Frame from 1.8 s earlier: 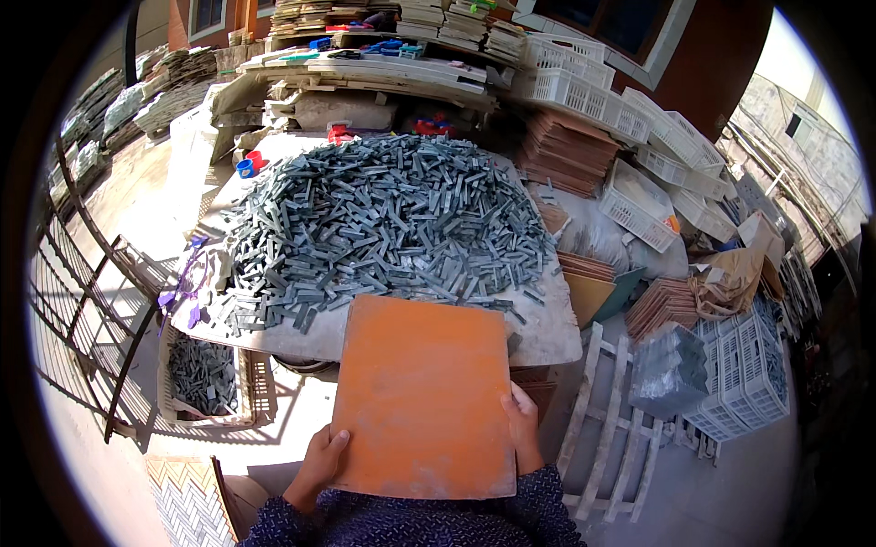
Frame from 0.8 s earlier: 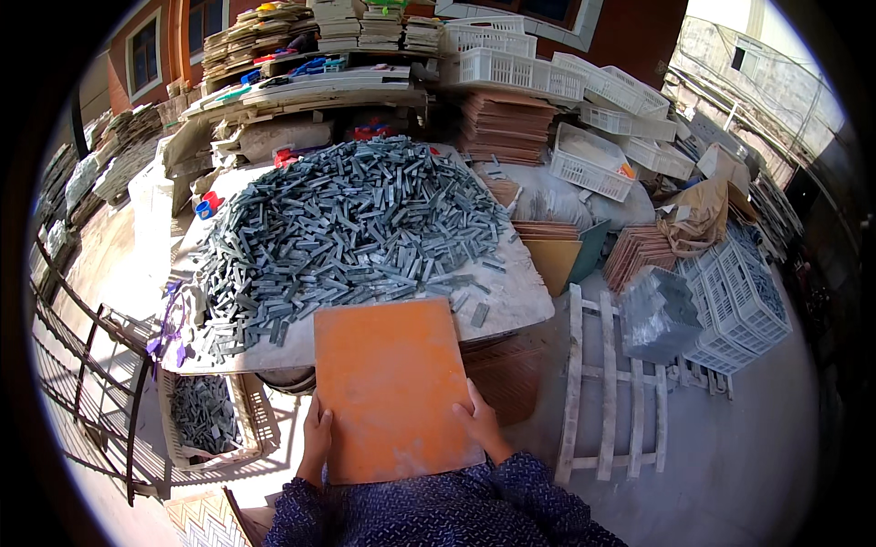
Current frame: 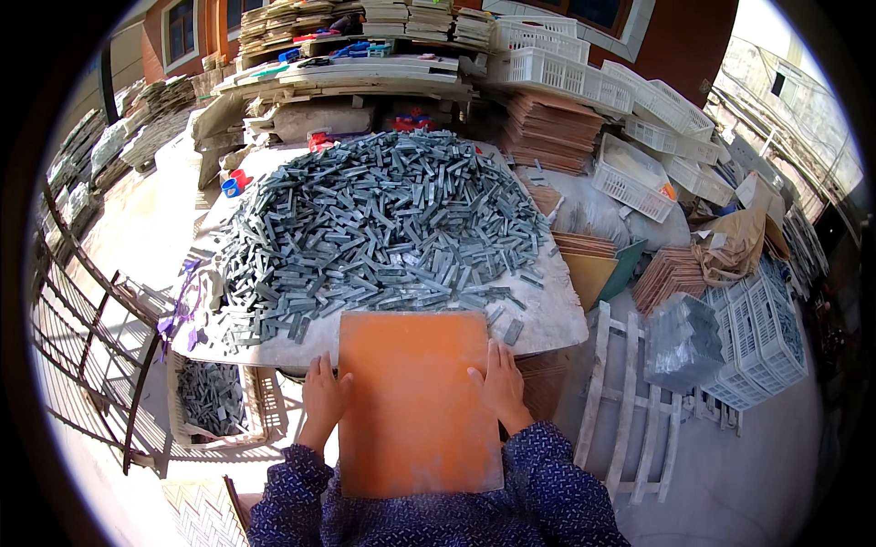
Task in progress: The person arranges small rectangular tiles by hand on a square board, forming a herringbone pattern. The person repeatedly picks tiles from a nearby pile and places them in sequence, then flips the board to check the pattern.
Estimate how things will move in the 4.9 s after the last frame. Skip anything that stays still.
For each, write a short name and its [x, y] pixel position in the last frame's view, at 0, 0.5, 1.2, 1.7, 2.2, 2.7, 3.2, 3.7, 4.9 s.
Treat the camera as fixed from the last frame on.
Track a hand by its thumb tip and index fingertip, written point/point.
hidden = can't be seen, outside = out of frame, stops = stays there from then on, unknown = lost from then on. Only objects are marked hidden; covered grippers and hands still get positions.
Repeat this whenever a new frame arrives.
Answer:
orange square mold cover board: [416, 402] [422, 409] [413, 403] [410, 405] [389, 399] [366, 400] [369, 404] [401, 407] [422, 407]
left hand: [351, 373]/[333, 350] [363, 337]/[356, 315] [343, 379]/[354, 378] [328, 355]/[347, 359] [310, 347]/[323, 352] [297, 339]/[307, 351] [297, 348]/[288, 357] [316, 419]/[322, 416] [360, 369]/[371, 381]
right hand: [472, 370]/[489, 341] [463, 334]/[470, 315] [477, 373]/[468, 379] [473, 354]/[457, 363] [458, 359]/[433, 362] [432, 350]/[417, 361] [437, 353]/[428, 363] [457, 451]/[456, 442] [493, 377]/[496, 379]

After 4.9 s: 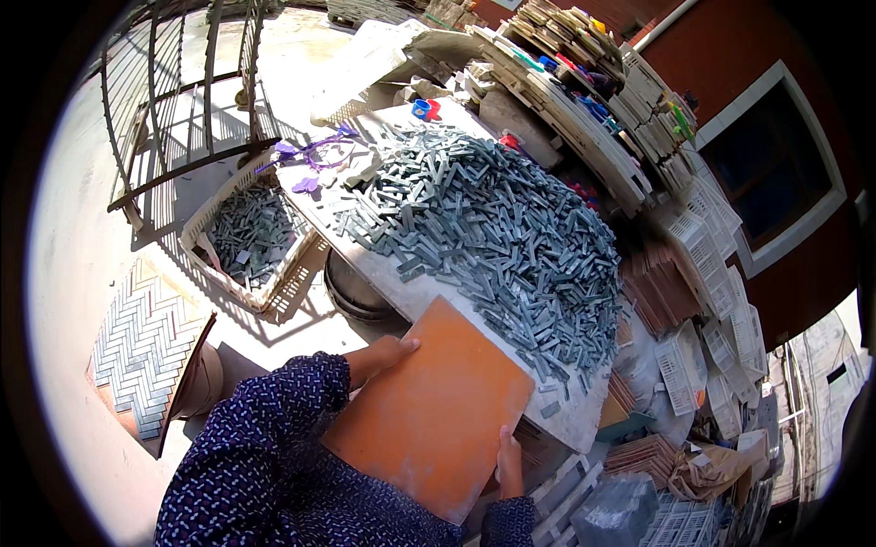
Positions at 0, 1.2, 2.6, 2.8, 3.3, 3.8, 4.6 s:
orange square mold cover board: [431, 408] [427, 408] [433, 407] [454, 402] [421, 407] [431, 406] [555, 352]
left hand: [419, 341]/[412, 355] [408, 314]/[416, 330] [406, 305]/[415, 314] [397, 301]/[408, 306] [400, 313]/[405, 325] [348, 377]/[353, 342] [466, 190]/[492, 231]
right hand: [500, 428]/[495, 430] [459, 349]/[477, 342] [512, 416]/[496, 412] [534, 434]/[519, 428] [496, 410]/[480, 407] [456, 467]/[476, 451] [631, 407]/[609, 395]

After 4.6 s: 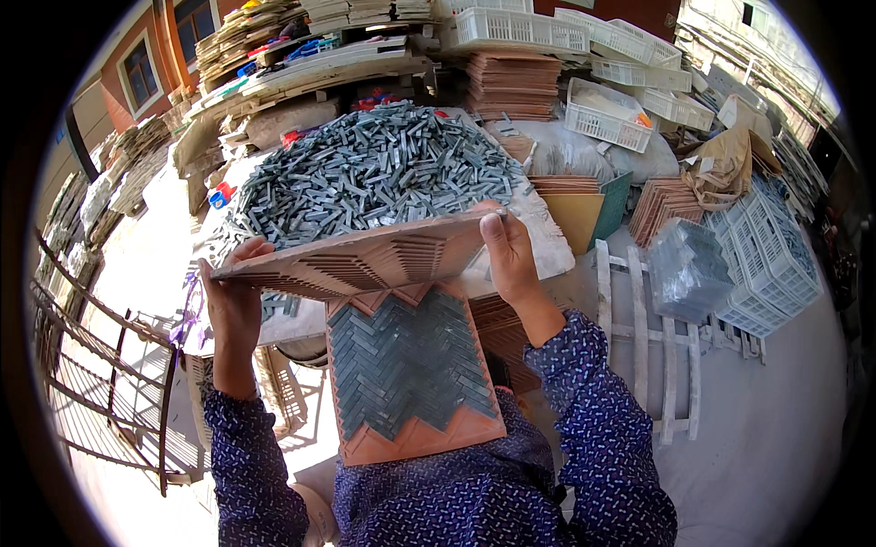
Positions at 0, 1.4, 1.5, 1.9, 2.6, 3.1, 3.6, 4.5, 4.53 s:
orange square mold cover board: [363, 260] [366, 233] [363, 233] [368, 299] [407, 376] [404, 377] [412, 374] stops
left hand: [201, 259]/[257, 243] [334, 331]/[341, 313] [330, 330]/[335, 311] [250, 320]/[285, 317] [327, 422]/[317, 408] [320, 397]/[332, 392] [335, 362]/[339, 349] [333, 368]/[332, 346] [333, 367]/[332, 345]
right hand: [483, 218]/[466, 228] [483, 165]/[473, 182] [482, 170]/[471, 186] [508, 270]/[492, 261] [500, 441]/[492, 417] [498, 401]/[491, 372] [475, 349]/[481, 326] [472, 343]/[480, 318] [472, 342]/[481, 317]

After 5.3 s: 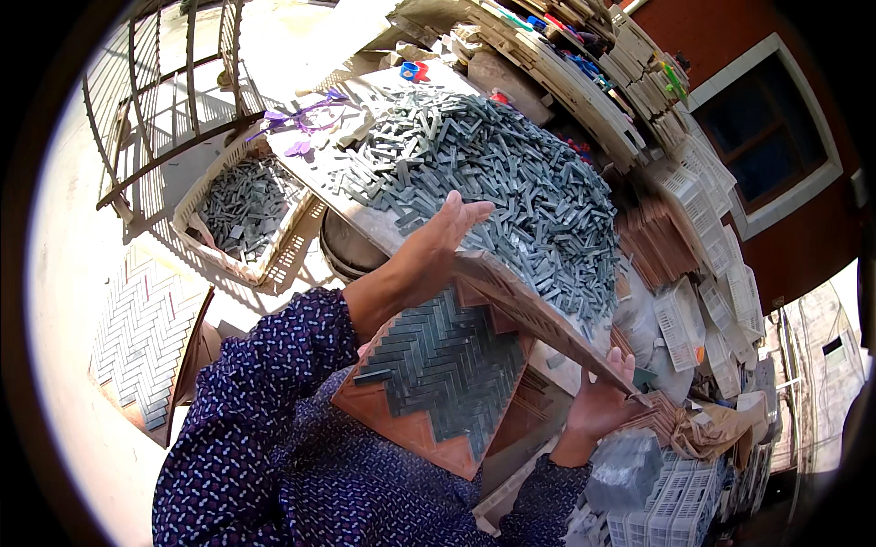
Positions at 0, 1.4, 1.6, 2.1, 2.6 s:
orange square mold cover board: [537, 315] [543, 273] [541, 283] [476, 368] [441, 372]
orange mold tray with herringbone tiles: [438, 372] [451, 367] [453, 370] [414, 440] hidden
left hand: [457, 195]/[495, 212] [346, 385]/[368, 366] [348, 384]/[367, 367] [377, 285]/[396, 301] [352, 347]/[354, 319]
right hand: [648, 401]/[628, 357] [620, 333]/[614, 329] [612, 340]/[611, 335] [531, 422]/[538, 418] [477, 449]/[481, 434]

